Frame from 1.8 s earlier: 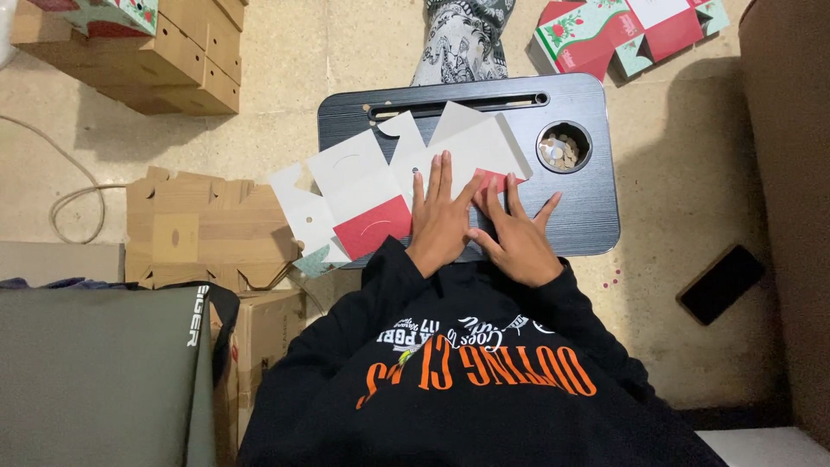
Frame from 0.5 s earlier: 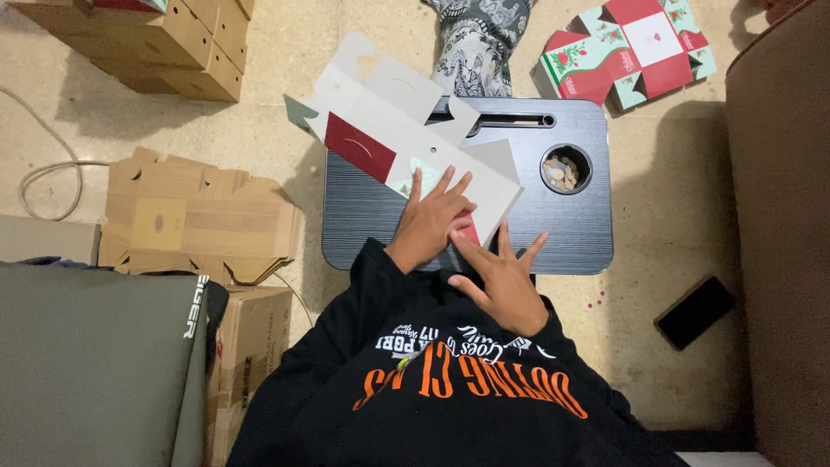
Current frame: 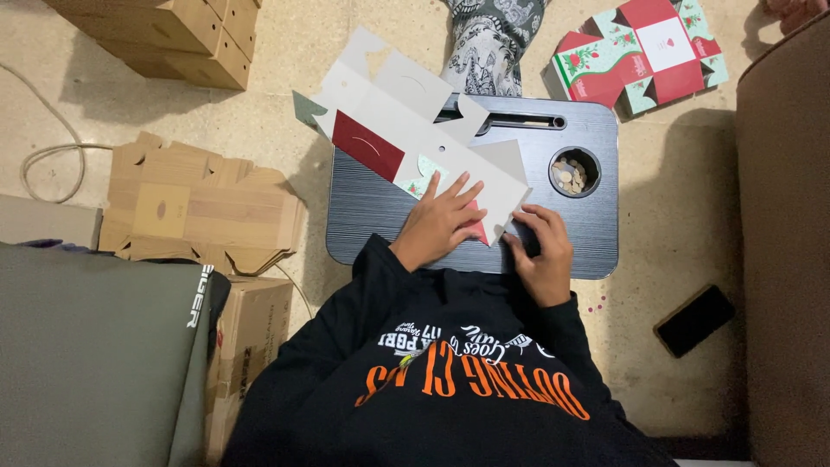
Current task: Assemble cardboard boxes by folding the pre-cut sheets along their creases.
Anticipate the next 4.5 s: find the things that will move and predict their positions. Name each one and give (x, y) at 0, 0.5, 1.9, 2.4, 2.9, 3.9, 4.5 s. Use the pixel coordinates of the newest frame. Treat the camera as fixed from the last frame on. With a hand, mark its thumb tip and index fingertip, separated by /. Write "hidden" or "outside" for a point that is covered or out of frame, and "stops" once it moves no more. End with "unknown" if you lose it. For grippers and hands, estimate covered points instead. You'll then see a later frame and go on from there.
red and green printed cardboard box sheet with white inside: (415, 136) (418, 131) (415, 131) (422, 128) (421, 124) (421, 126) (430, 123)
left hand: (483, 237)/(482, 218) (492, 243)/(489, 213) (504, 237)/(483, 171) (493, 238)/(490, 172) (496, 235)/(501, 202) (496, 238)/(495, 208) (487, 239)/(493, 218)
right hand: (505, 234)/(514, 211) (488, 238)/(531, 178) (488, 233)/(528, 168) (488, 221)/(537, 171) (513, 190)/(551, 151) (506, 201)/(528, 161) (517, 194)/(531, 186)

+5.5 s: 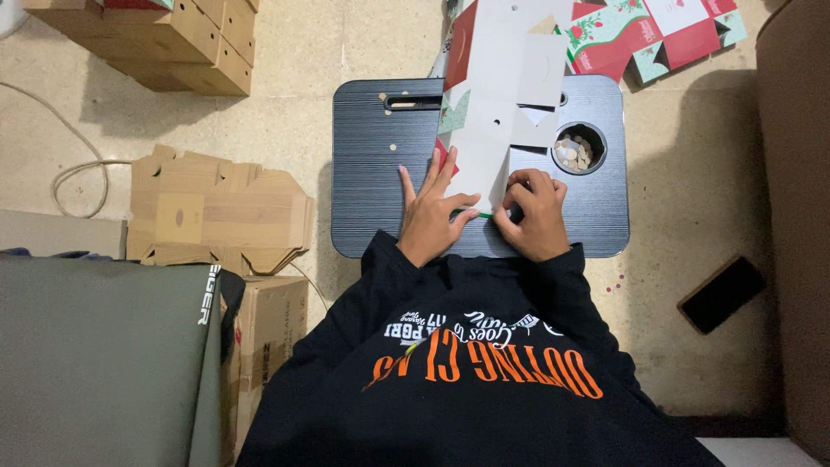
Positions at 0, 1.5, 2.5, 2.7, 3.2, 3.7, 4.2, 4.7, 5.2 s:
red and green printed cardboard box sheet with white inside: (499, 97) (487, 103) (487, 103) (488, 105) (493, 128) (511, 161) (503, 163) stops
left hand: (474, 212)/(479, 201) (469, 201)/(474, 179) (470, 202)/(474, 180) (466, 193)/(468, 180) (456, 216)/(449, 172) (434, 240)/(459, 174) (501, 247)/(495, 187) (502, 247)/(470, 175) (505, 247)/(470, 172)
right hand: (497, 207)/(510, 210) (477, 231)/(471, 214) (499, 165)/(493, 151) (487, 187)/(486, 168) (487, 238)/(522, 178) (453, 246)/(480, 185) (457, 243)/(478, 184) (465, 244)/(498, 185) (469, 258)/(473, 205)

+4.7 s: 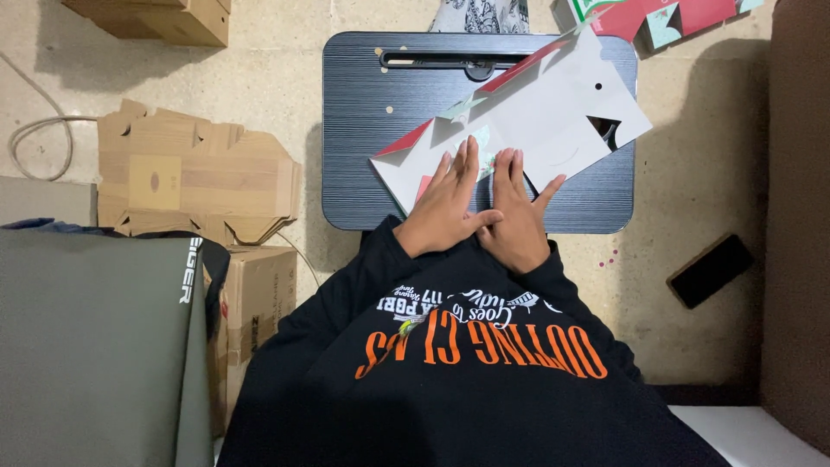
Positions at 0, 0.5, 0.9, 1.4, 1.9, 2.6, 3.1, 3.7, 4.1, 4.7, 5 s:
red and green printed cardboard box sheet with white inside: (512, 128) (515, 132) (514, 131) (506, 137) (485, 136) (482, 136) (474, 129) (445, 131) stops
left hand: (509, 220)/(477, 141) (513, 220)/(478, 138) (500, 220)/(494, 171) (487, 216)/(485, 180) (519, 242)/(523, 171) (517, 231)/(500, 145) (506, 221)/(504, 153) (501, 214)/(499, 161) stops
right hand: (467, 215)/(506, 153) (471, 230)/(478, 173) (531, 232)/(534, 229) (511, 207)/(511, 190) (481, 212)/(487, 161) (501, 185)/(514, 141) (522, 178)/(541, 133) (561, 190)/(562, 149) (542, 165)/(573, 121) (524, 163)/(594, 117) (527, 155)/(583, 124)

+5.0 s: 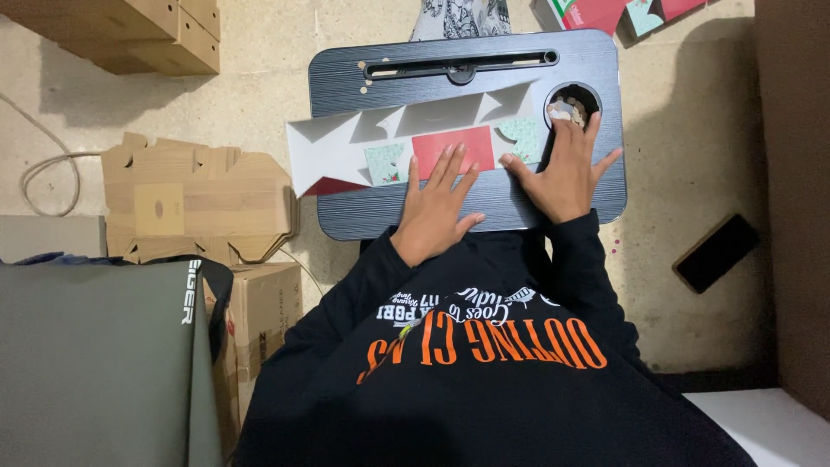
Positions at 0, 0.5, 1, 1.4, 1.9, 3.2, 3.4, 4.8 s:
red and green printed cardboard box sheet with white inside: (420, 141) (423, 144) (423, 143) (428, 140) (437, 156) (473, 137) (471, 138) (480, 136)
left hand: (484, 215)/(478, 165) (484, 215)/(483, 164) (483, 216)/(483, 165) (485, 212)/(497, 170) (469, 182)/(443, 133) (498, 172)/(520, 140) (499, 173)/(520, 139) (502, 171)/(520, 187)
right hand: (500, 155)/(553, 121) (516, 146)/(552, 123) (538, 134)/(553, 120) (552, 121)/(552, 119) (534, 195)/(542, 190) (569, 128)/(592, 113) (568, 126)/(599, 111) (607, 117)/(617, 111)

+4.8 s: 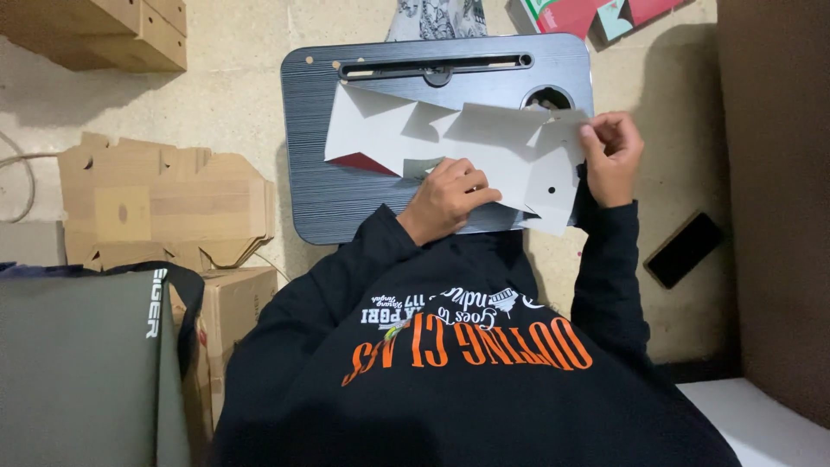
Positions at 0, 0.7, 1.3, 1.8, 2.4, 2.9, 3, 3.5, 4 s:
red and green printed cardboard box sheet with white inside: (460, 145) (457, 148) (462, 148) (455, 148) (462, 150) (457, 141) (458, 141) (453, 143) (432, 158)
left hand: (483, 181)/(501, 196) (482, 183)/(495, 197) (471, 182)/(494, 193) (461, 184)/(492, 192) (467, 186)/(491, 199) (478, 182)/(488, 199) (478, 182)/(487, 199) (471, 181)/(486, 194) (499, 226)/(501, 195)
right hand: (583, 126)/(593, 121) (564, 131)/(589, 120) (570, 143)/(590, 119) (556, 134)/(572, 109) (568, 133)/(571, 111) (565, 124)/(566, 103) (565, 126)/(565, 100) (574, 121)/(573, 98) (530, 144)/(533, 121)

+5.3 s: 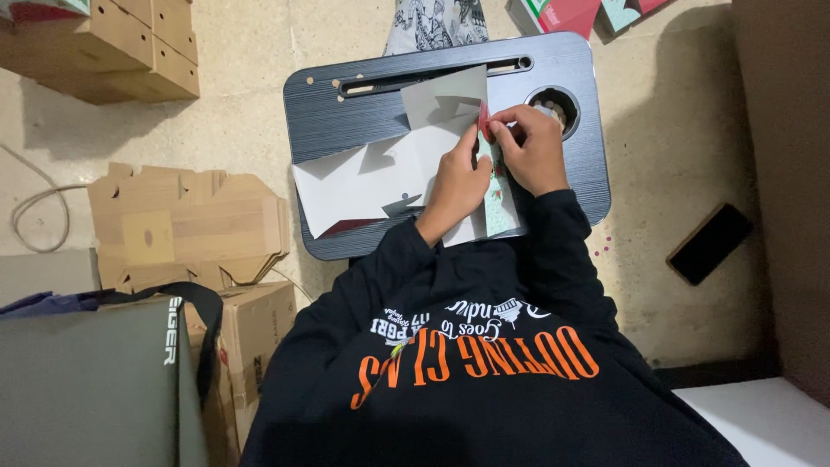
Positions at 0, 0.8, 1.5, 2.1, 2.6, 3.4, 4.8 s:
red and green printed cardboard box sheet with white inside: (412, 171) (410, 155) (408, 148) (409, 154) (407, 154) (511, 150) (490, 135)
left hand: (489, 158)/(480, 121) (483, 154)/(492, 119) (478, 160)/(496, 126) (480, 162)/(489, 134) (481, 189)/(492, 143) (465, 235)/(484, 239) (522, 181)/(522, 133)
right hand: (494, 122)/(489, 119) (504, 119)/(501, 122) (499, 125)/(500, 129) (533, 113)/(532, 121) (602, 112)/(588, 105) (653, 117)/(637, 107) (533, 157)/(533, 144)

